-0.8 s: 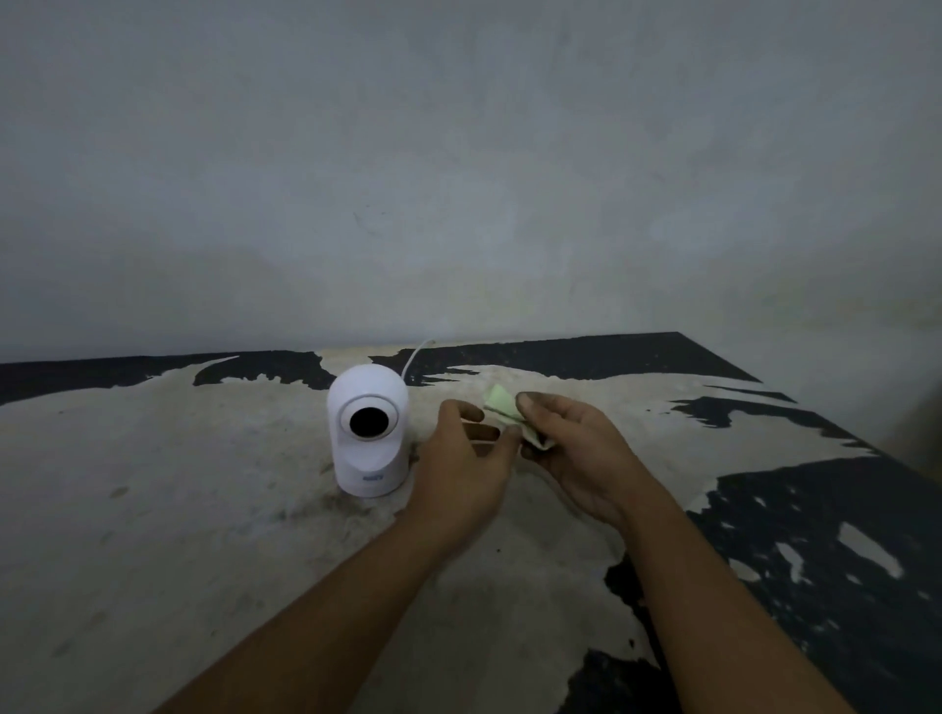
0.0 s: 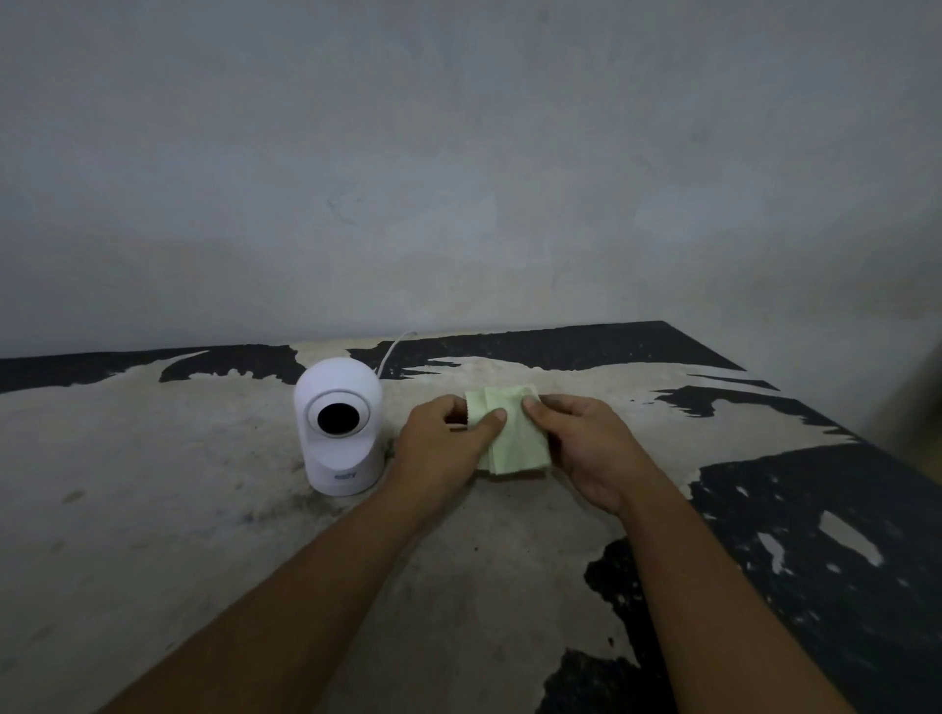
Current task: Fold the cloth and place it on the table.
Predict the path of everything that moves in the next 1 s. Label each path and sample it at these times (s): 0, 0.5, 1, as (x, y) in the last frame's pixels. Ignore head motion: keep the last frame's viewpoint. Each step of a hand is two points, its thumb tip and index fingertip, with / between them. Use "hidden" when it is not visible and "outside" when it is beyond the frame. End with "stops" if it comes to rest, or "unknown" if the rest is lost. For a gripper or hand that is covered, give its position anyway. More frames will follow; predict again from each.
left hand: (504, 411)/(493, 417) (486, 414)/(484, 413) (482, 434)/(479, 422)
right hand: (523, 400)/(509, 406) (517, 404)/(522, 417) (534, 419)/(524, 412)

